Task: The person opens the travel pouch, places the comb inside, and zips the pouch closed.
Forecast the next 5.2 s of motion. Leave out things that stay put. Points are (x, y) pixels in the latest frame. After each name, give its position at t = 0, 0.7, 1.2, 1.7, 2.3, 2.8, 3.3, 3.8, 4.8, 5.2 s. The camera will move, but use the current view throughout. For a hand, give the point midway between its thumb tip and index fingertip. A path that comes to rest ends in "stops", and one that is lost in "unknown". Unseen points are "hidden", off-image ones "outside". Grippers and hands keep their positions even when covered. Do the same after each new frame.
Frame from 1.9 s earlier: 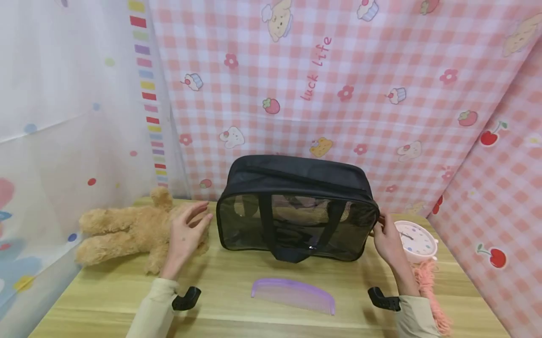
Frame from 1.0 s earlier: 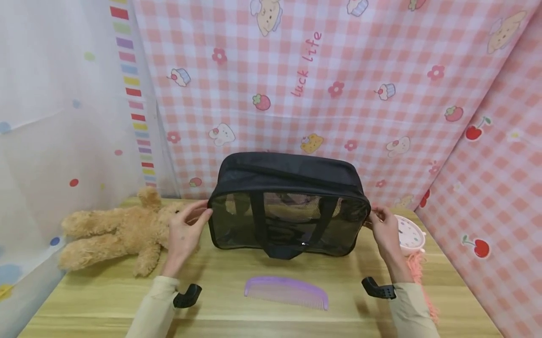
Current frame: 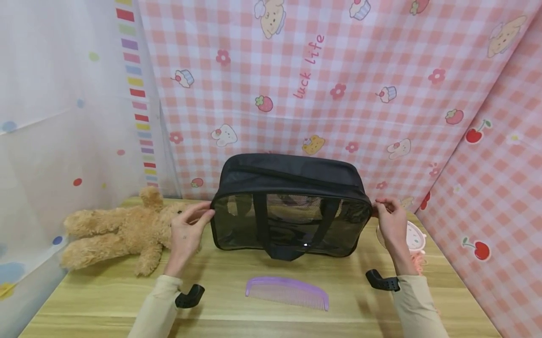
right hand: (369, 200) (371, 194) (368, 190) (365, 186) (360, 181) (356, 177) (353, 174) (343, 169) (329, 162) (321, 161)

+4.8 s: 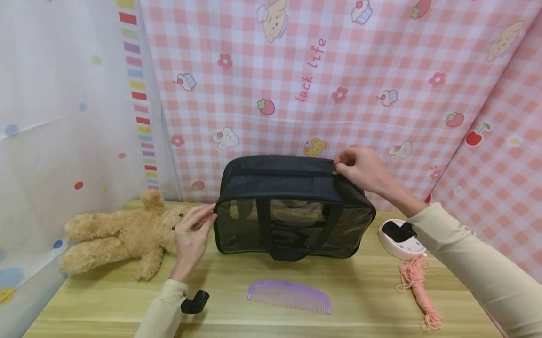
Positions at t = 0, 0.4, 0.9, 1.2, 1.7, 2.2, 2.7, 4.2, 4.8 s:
right hand: (331, 165) (324, 164) (317, 162) (312, 161) (299, 159) (283, 158) (270, 157) (237, 161) (243, 160)

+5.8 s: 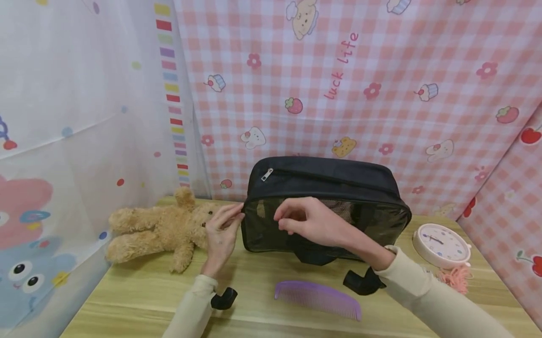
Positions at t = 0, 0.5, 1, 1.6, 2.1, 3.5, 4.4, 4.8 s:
purple comb: (318, 298) (318, 298) (318, 298) (318, 298) (314, 295) (316, 290) (321, 264) (324, 254)
right hand: (275, 220) (299, 235) (311, 259) (321, 278) (328, 295) (330, 278) (338, 255) (342, 246)

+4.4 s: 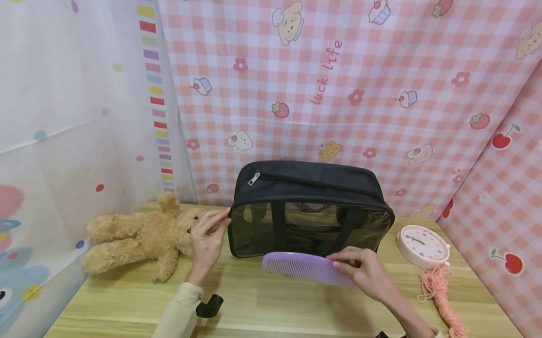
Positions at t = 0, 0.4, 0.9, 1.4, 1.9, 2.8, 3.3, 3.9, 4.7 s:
purple comb: (308, 268) (311, 257) (317, 242) (321, 226) (329, 196) (336, 183) (333, 178) (332, 180) (328, 189)
right hand: (325, 258) (329, 249) (336, 234) (342, 220) (351, 192) (354, 175) (352, 167) (348, 167) (333, 181)

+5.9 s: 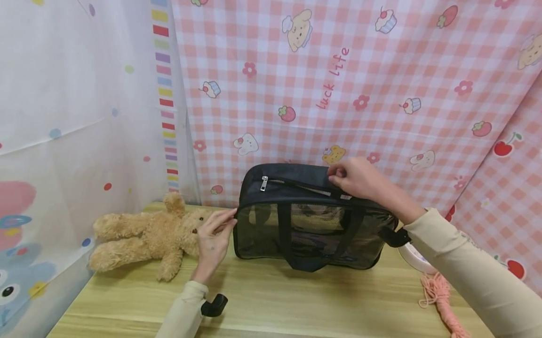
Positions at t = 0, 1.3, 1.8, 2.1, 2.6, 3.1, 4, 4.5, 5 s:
right hand: (323, 177) (260, 182) (264, 180) (271, 175) (272, 171) (282, 169) (307, 171) (317, 173) (323, 177)

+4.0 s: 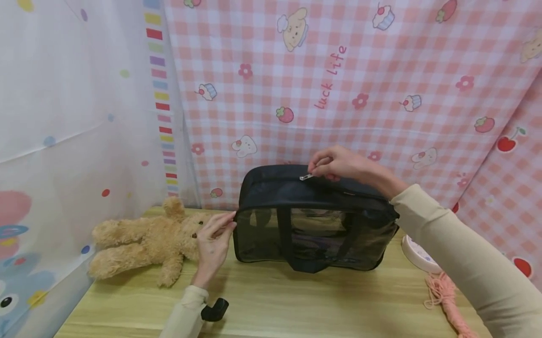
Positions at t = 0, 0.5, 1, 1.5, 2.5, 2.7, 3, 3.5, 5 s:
right hand: (306, 172) (316, 174) (323, 178) (333, 179) (361, 185) (364, 186) (371, 189) (378, 194) (391, 208)

